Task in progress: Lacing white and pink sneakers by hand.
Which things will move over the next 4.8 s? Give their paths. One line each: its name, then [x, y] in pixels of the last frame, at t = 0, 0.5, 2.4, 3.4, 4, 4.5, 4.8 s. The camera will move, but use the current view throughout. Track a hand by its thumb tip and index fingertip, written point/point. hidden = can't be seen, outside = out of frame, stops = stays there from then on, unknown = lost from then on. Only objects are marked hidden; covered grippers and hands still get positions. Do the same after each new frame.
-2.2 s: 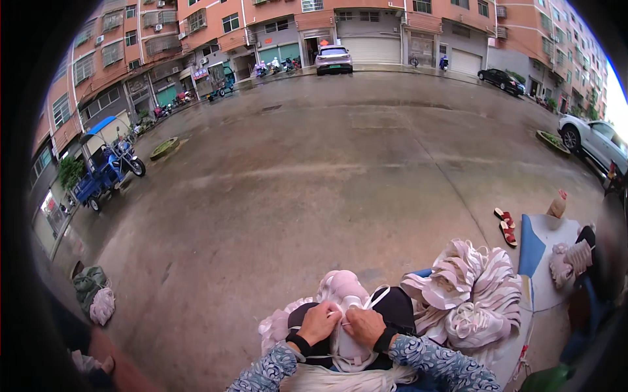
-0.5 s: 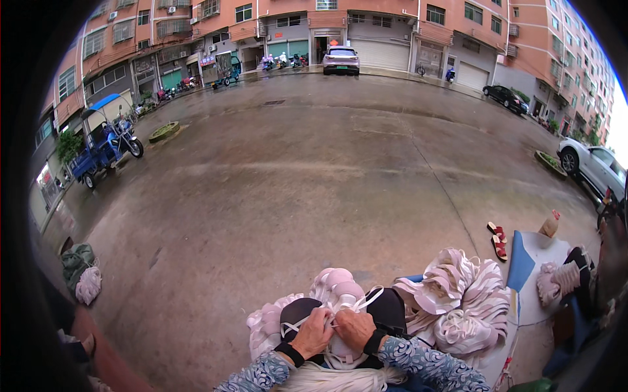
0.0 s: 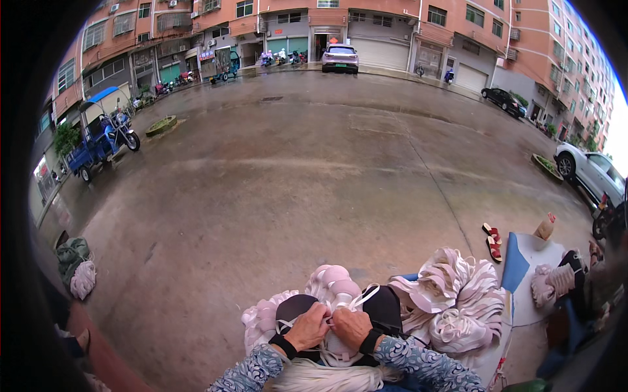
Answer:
white flat shoelace: [341, 306] [341, 308] [348, 341] [351, 331] [350, 322] [345, 335] [340, 336]
left hand: [328, 322]/[327, 314] [334, 357]/[326, 324] [367, 376]/[369, 385] [351, 340]/[345, 344] [351, 330]/[349, 341] [341, 363]/[328, 369] [331, 365]/[326, 373]
right hand: [332, 322]/[340, 319] [359, 350]/[366, 350] [364, 335]/[362, 342] [362, 349]/[363, 346] [357, 324]/[363, 308] [358, 321]/[360, 314] [358, 322]/[356, 315]

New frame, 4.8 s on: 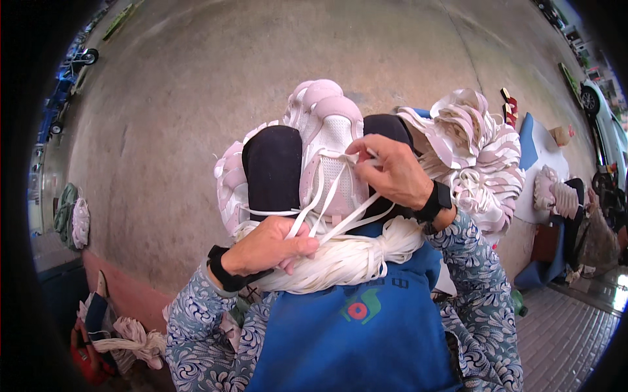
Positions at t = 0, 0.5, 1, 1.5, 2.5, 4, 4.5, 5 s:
white flat shoelace: [331, 191] [328, 192] [317, 195] [320, 188] [322, 180] [348, 194] [275, 168] [335, 219]
left hand: [317, 241]/[311, 251] [303, 250]/[299, 268] [266, 267]/[259, 290] [269, 252]/[265, 282] [174, 161]/[185, 183] [186, 148]/[206, 175] [211, 177]/[221, 212] [356, 314]/[359, 312]
right hand: [359, 168]/[355, 156] [360, 168]/[358, 161] [357, 169]/[362, 161] [362, 166]/[365, 152] [435, 145]/[408, 154] [473, 152]/[463, 149] [441, 192]/[416, 189] [381, 213]/[362, 223]

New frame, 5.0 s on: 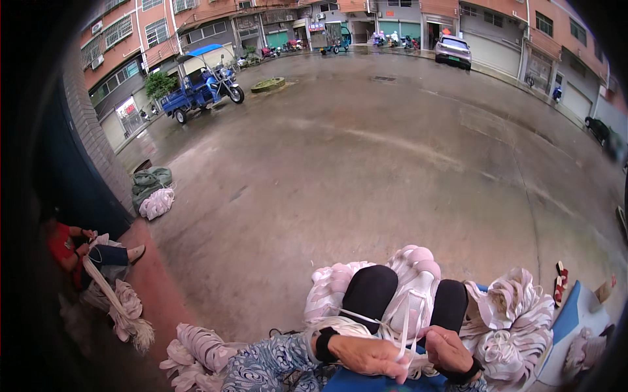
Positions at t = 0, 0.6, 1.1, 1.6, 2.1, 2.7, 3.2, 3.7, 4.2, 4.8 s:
white flat shoelace: [408, 323] [416, 312] [403, 304] [408, 323] [409, 322] [411, 310] [418, 318] [403, 292] [404, 302] [411, 300]
left hand: [402, 373]/[398, 381] [387, 359]/[389, 363] [402, 307]/[409, 313] [402, 355]/[398, 359] [394, 304]/[398, 305] [408, 316]/[407, 326] [430, 352]/[424, 365] [319, 265]/[323, 283] [197, 230]/[203, 228] [380, 285]/[383, 284]
right hand: [433, 331]/[418, 338] [419, 327]/[407, 335] [350, 363]/[353, 355] [420, 321]/[413, 325] [405, 338]/[408, 342] [411, 344]/[409, 336] [416, 304]/[406, 318] [437, 323]/[441, 327] [468, 329]/[466, 336] [444, 308]/[443, 299]

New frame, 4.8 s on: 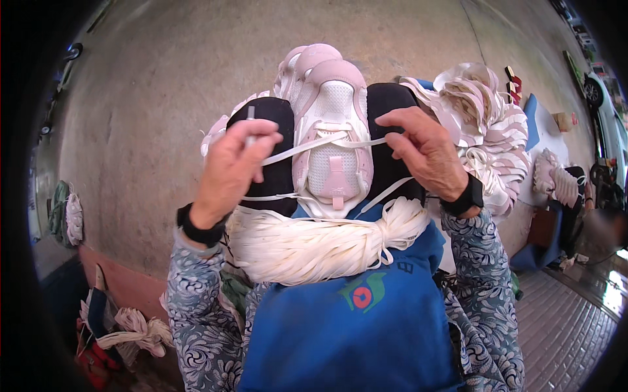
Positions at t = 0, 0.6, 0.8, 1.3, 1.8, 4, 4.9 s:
white flat shoelace: [329, 140] [332, 149] [329, 156] [329, 149] [330, 140] [325, 142] [337, 137]
left hand: [264, 139]/[270, 131] [310, 165]/[307, 182] [328, 170]/[336, 184] [341, 209]/[329, 209] [250, 177]/[254, 184] [302, 153]/[296, 142] [275, 134]/[277, 129]
right hand: [393, 138]/[386, 123] [368, 183]/[365, 177] [346, 218]/[342, 207] [331, 169]/[344, 169] [444, 136]/[426, 151] [350, 148]/[352, 139] [410, 153]/[409, 146]

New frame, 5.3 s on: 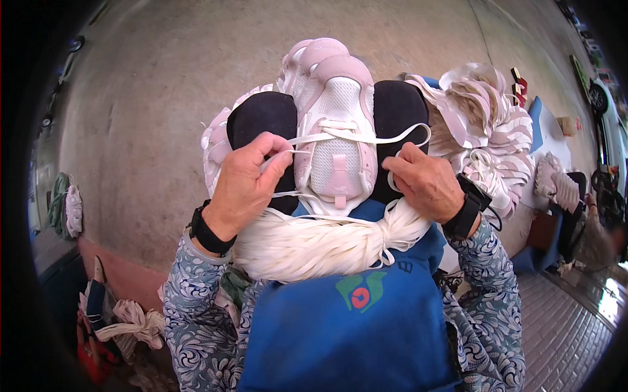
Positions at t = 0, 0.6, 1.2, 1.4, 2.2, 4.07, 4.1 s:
left hand: [287, 154]/[287, 151] [287, 146]/[287, 143] [297, 134]/[297, 133] [296, 136]/[294, 134] [301, 133]/[300, 132] [297, 160]/[307, 131] [299, 160]/[310, 133]
right hand: [400, 176]/[389, 166] [428, 165]/[426, 155] [408, 158]/[400, 151] [409, 159]/[407, 154] [381, 163]/[380, 147] [395, 159]/[392, 155] [394, 158]/[392, 153]

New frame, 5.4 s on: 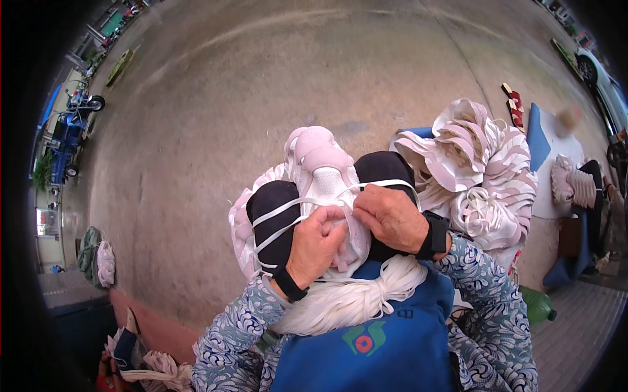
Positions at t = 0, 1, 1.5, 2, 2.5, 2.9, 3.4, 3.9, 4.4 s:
white flat shoelace: [329, 200] [331, 188] [336, 185] [330, 209] [421, 290] [343, 253] [350, 248] [346, 262] [345, 286]
white and pink sneaker upper: [332, 206] [329, 195] [331, 193] [335, 201] [335, 201] [335, 201] [332, 206] [329, 213] [328, 217]
left hand: [344, 227]/[346, 218] [344, 211]/[342, 208] [346, 204]/[338, 203] [345, 284]/[343, 289] [333, 212]/[369, 228] [346, 250]/[354, 271] [351, 304]/[352, 318] [340, 327]/[343, 334] [367, 351]/[363, 354]
right hand: [358, 214]/[362, 210] [342, 226]/[350, 210] [346, 215]/[351, 205] [337, 248]/[327, 228] outside/[525, 381] [446, 298]/[426, 289] [352, 202]/[356, 192] [350, 204]/[354, 210] [357, 246]/[351, 259]

